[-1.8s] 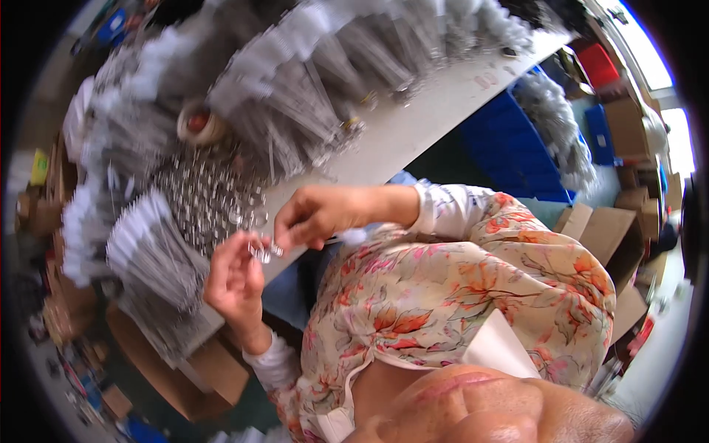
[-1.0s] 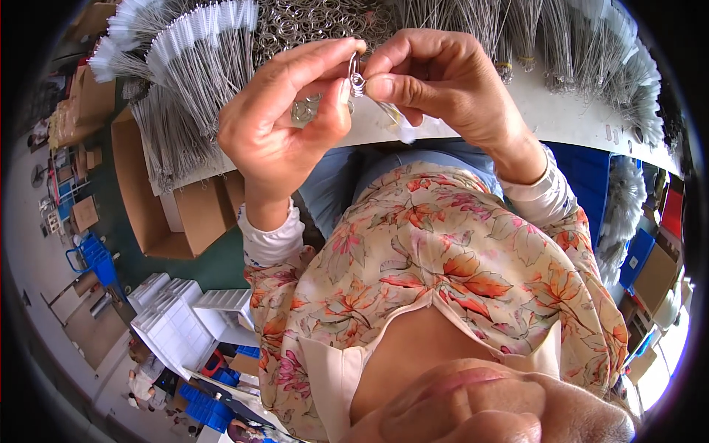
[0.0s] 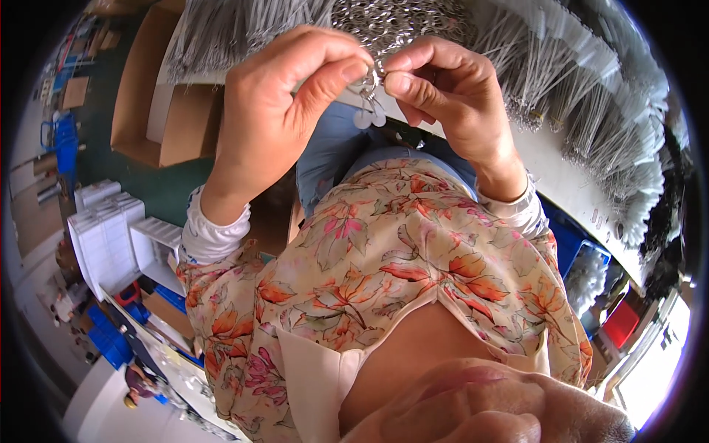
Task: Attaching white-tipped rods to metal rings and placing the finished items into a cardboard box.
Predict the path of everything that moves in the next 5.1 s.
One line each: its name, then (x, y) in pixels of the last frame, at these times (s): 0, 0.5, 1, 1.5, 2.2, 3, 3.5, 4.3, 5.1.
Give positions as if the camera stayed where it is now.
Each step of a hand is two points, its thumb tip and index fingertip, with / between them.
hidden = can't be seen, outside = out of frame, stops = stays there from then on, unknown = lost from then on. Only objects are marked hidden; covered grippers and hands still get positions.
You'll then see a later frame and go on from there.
metal ring: (369, 75) (264, 110) hidden hidden hidden hidden hidden hidden hidden
left hand: (357, 62)/(367, 45) (253, 107)/(265, 108) (307, 204)/(308, 203) outside outside outside unknown
right hand: (393, 83)/(388, 78) (358, 102)/(353, 92) (374, 118)/(370, 114) (448, 19)/(441, 13) outside unknown

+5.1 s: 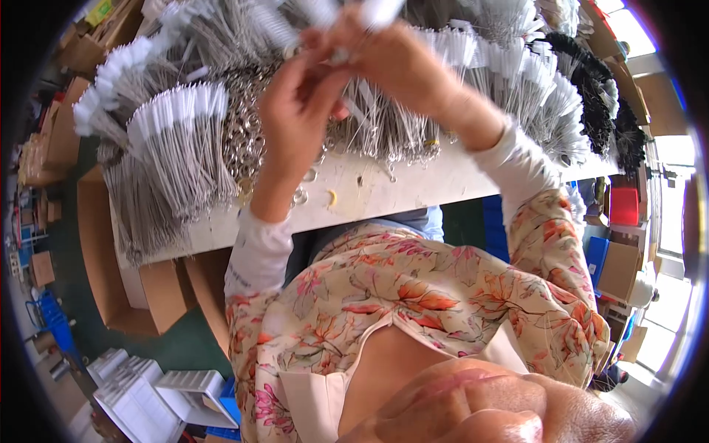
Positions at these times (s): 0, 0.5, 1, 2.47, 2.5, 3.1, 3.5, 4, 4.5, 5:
bunch of white-tipped wire brushes: (338, 33) (386, 186) (376, 223) (405, 153) (397, 154) (322, 184) (318, 185) (316, 197) (315, 192) (361, 179)
metal ring: hidden hidden hidden (316, 196) (310, 193) (298, 174) (296, 175) (293, 182) (293, 182) hidden
left hand: (333, 72)/(335, 56) (371, 181)/(377, 162) (362, 226)/(361, 211) (314, 200)/(319, 177) (314, 200)/(318, 176) (294, 187)/(287, 163) (292, 191)/(290, 160) (286, 195)/(282, 167) (285, 190)/(284, 164) (208, 137)/(198, 137)
right hand: (325, 50)/(315, 41) (396, 109)/(380, 113) (377, 218)/(373, 216) (334, 207)/(325, 199) (330, 209)/(323, 200) (311, 186)/(309, 188) (314, 190)/(310, 196) (312, 197)/(306, 192) (310, 200)/(311, 200) (315, 206)/(305, 196)

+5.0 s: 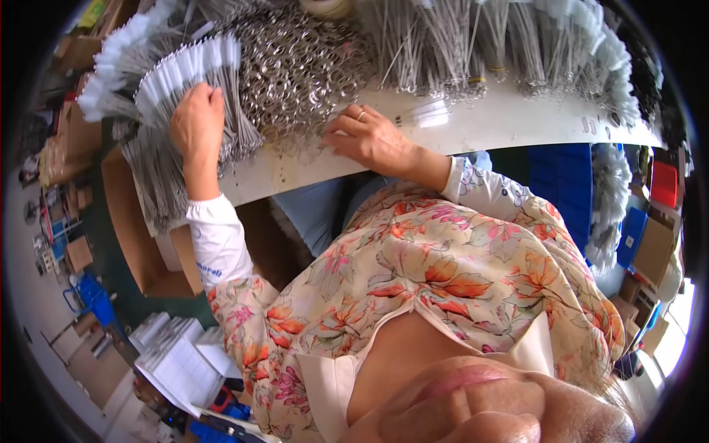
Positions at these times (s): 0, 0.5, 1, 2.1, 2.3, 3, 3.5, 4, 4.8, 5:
bunch of white-tipped wire brushes: hidden (105, 164) (149, 166) (129, 164) (114, 155) (297, 99) (399, 86) (421, 156) (369, 134) (373, 140)
left hand: (220, 91)/(209, 93) (108, 162)/(111, 153) (162, 162)/(161, 169) (142, 169)/(145, 168) (121, 165)/(121, 157) (348, 52)/(346, 42) (371, 121)/(227, 7) (400, 152)/(394, 138) (306, 134)/(296, 123) (310, 134)/(307, 115)
right hand: (348, 151)/(335, 140) (439, 12)/(440, 7) (604, 27)/(595, 20) (623, 47)/(620, 47) (627, 50)/(626, 51) (423, 49)/(393, 15) (394, 86)/(385, 90) (400, 148)/(402, 160) (345, 147)/(341, 140) (353, 155)/(349, 147)

